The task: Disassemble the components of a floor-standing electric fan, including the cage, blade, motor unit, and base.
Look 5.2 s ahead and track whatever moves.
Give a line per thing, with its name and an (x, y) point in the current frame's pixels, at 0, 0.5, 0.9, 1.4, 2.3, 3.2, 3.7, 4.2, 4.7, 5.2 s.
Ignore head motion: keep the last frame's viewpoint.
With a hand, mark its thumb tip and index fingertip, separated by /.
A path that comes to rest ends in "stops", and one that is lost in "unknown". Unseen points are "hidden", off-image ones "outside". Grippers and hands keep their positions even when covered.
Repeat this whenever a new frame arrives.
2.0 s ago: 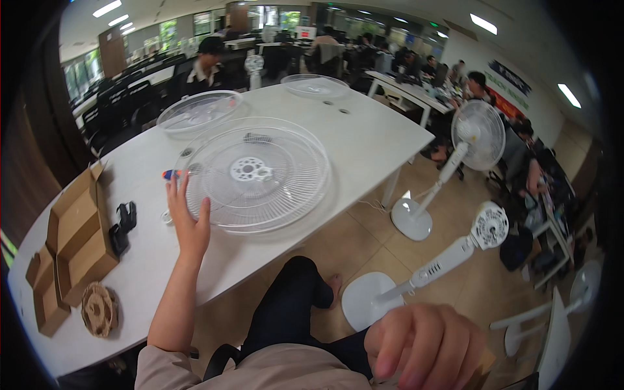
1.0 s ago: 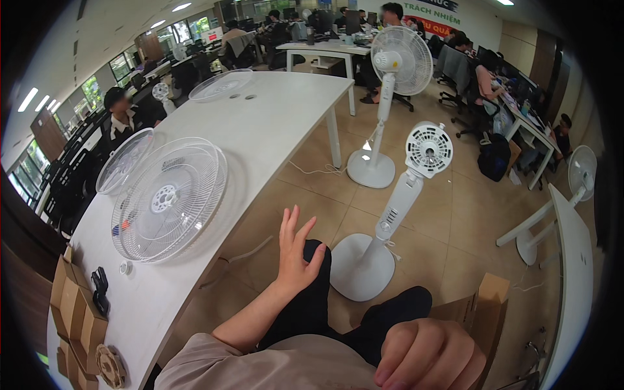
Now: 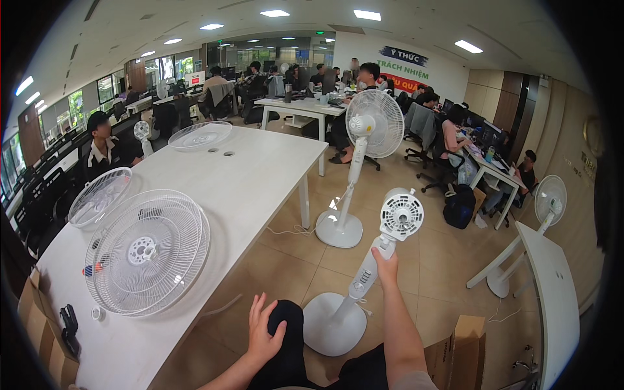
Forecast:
white fan motor unit with control column and cord: (386, 242) (386, 249) (386, 270) (387, 280) (397, 283) (383, 273) (382, 277) stops
round white fan base with pole and black underside: (334, 324) (332, 326) (331, 337) (329, 346) (332, 349) (331, 343) (332, 350) stops
left hand: (284, 323)/(276, 304) (290, 326)/(286, 310) (294, 329)/(291, 314) (304, 350)/(305, 335) (403, 294)/(406, 273) (391, 287)/(393, 276) (389, 286)/(390, 275) (386, 282)/(396, 272) (390, 303)/(384, 277) (395, 300)/(385, 277)
right hand: (373, 249)/(380, 243) (374, 254)/(379, 251) (370, 276)/(376, 271) (369, 289)/(375, 282) (374, 303)/(381, 297) (355, 309)/(361, 298) (364, 327)/(363, 318) (365, 326)/(360, 323) (355, 330)/(356, 327) (356, 330)/(359, 324)

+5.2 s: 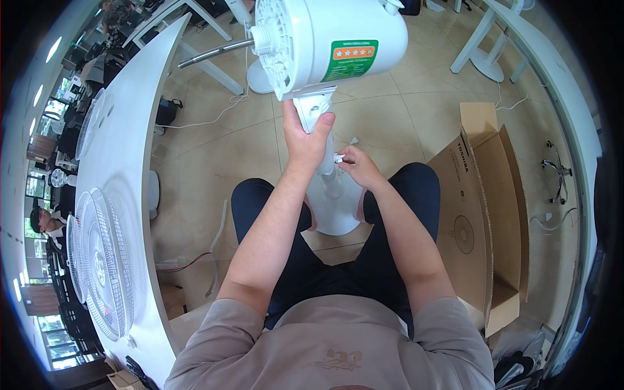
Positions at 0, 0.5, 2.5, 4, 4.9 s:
white fan motor unit with control column and cord: (316, 90) (316, 89) (331, 98) (135, 154) (128, 380)
left hand: (330, 109)/(303, 85) (331, 110)/(303, 86) (339, 120)/(312, 95) (158, 207)/(138, 177) (108, 382)/(114, 368)
right hand: (337, 164)/(338, 155) (337, 161)/(334, 157) (342, 169)/(343, 158) (270, 236)/(255, 182) (255, 345)/(236, 340)

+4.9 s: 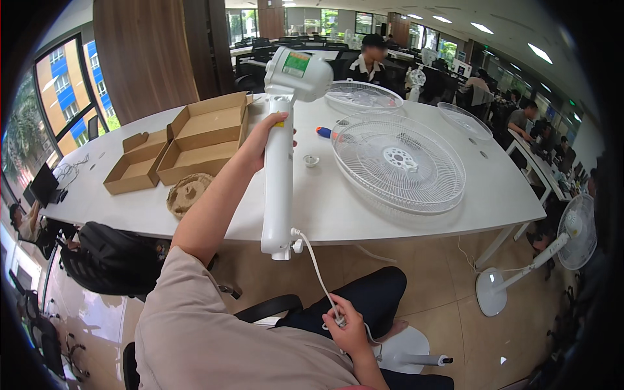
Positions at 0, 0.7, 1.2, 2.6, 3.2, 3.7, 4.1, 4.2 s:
white fan motor unit with control column and cord: (281, 141) (286, 156) (299, 158) (316, 158) (313, 158) (290, 152) stops
left hand: (286, 112)/(292, 126) (292, 134)/(293, 146) (297, 137)/(304, 146) (308, 138)/(307, 141) (304, 139)/(291, 138) (340, 173)/(334, 153) (389, 274)/(394, 256) (390, 271)/(393, 257)
right hand: (325, 317)/(329, 298) (335, 311)/(334, 292) (384, 288)/(387, 269) (410, 249)/(406, 234) (409, 245)/(406, 230) (428, 216)/(418, 219) (429, 221)/(414, 234) (425, 211)/(411, 227)

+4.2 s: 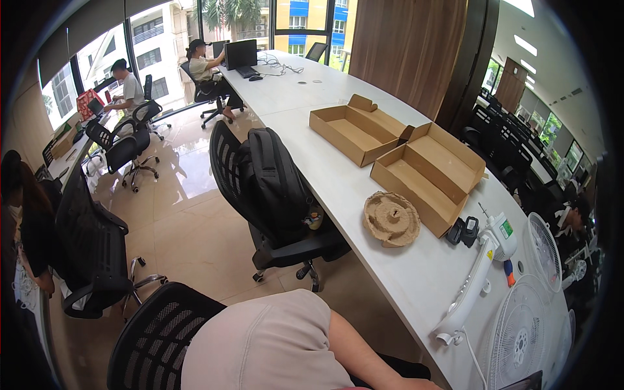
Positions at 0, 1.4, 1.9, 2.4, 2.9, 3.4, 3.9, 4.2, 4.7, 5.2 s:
left hand: outside (484, 254)/(482, 249) (487, 260)/(480, 257) (477, 245)/(479, 246) (442, 233)/(447, 220) (475, 318)/(500, 309) outside outside outside outside
right hand: outside (543, 312)/(549, 302) (487, 303)/(492, 286) (470, 352)/(476, 330) outside outside outside outside outside outside

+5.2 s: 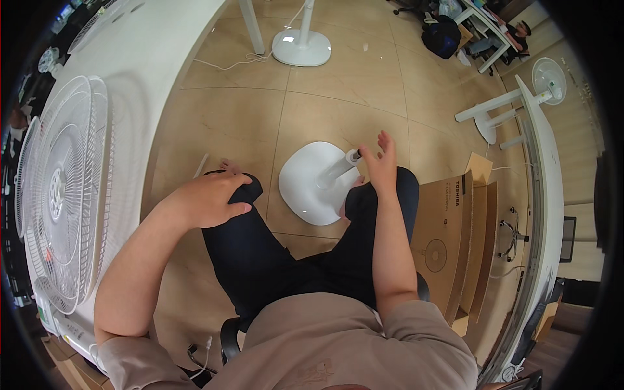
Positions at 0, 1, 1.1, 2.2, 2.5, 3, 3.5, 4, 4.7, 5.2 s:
round white fan base with pole and black underside: (320, 182) (291, 195) (289, 195) (293, 191) (296, 188) (297, 181) (283, 187) (305, 188) (326, 78) (337, 125)
left hand: (245, 209)/(244, 182) (255, 191)/(250, 165) (253, 191)/(247, 167) (250, 183)/(244, 159) (245, 187)/(236, 161) (228, 188)/(222, 171) (249, 179)/(231, 177) (291, 175)/(281, 174) (320, 131)/(306, 119) (354, 193)/(357, 179)
right hand: (366, 144)/(386, 133) (306, 162)/(311, 158) (306, 163)/(312, 158) (317, 173)/(315, 161) (338, 179)/(338, 162) (378, 183)/(379, 168) (368, 183)/(370, 170) (389, 200)/(390, 188) (349, 153)/(354, 121) (359, 160)/(353, 141)

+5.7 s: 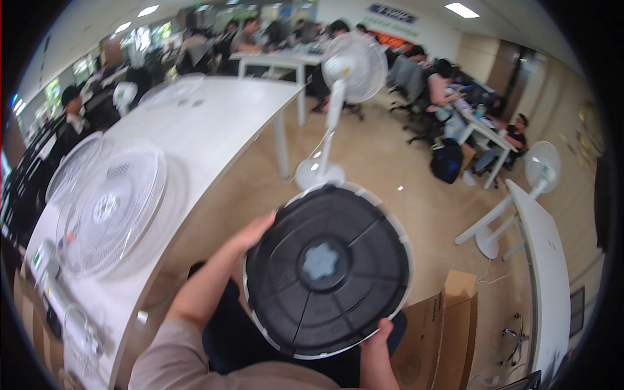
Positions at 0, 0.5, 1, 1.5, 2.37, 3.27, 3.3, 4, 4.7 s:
round white fan base with pole and black underside: (327, 269) (300, 287) (288, 296) (290, 297) (280, 298) (289, 307) stops
left hand: (274, 214)/(277, 218) (251, 262)/(245, 262) (240, 287)/(226, 283) (244, 287)/(230, 279) (292, 273)/(293, 264) (285, 275)/(292, 279) (285, 275)/(292, 279) (283, 275)/(289, 280) (297, 277)/(302, 283)
right hand: (381, 319)/(366, 293) (364, 289)/(359, 281) (348, 287)/(349, 283) (343, 287)/(356, 271) (276, 304)/(288, 285) (276, 308)/(280, 291) (277, 308)/(281, 290) (291, 320)/(284, 310) (280, 307)/(280, 293)

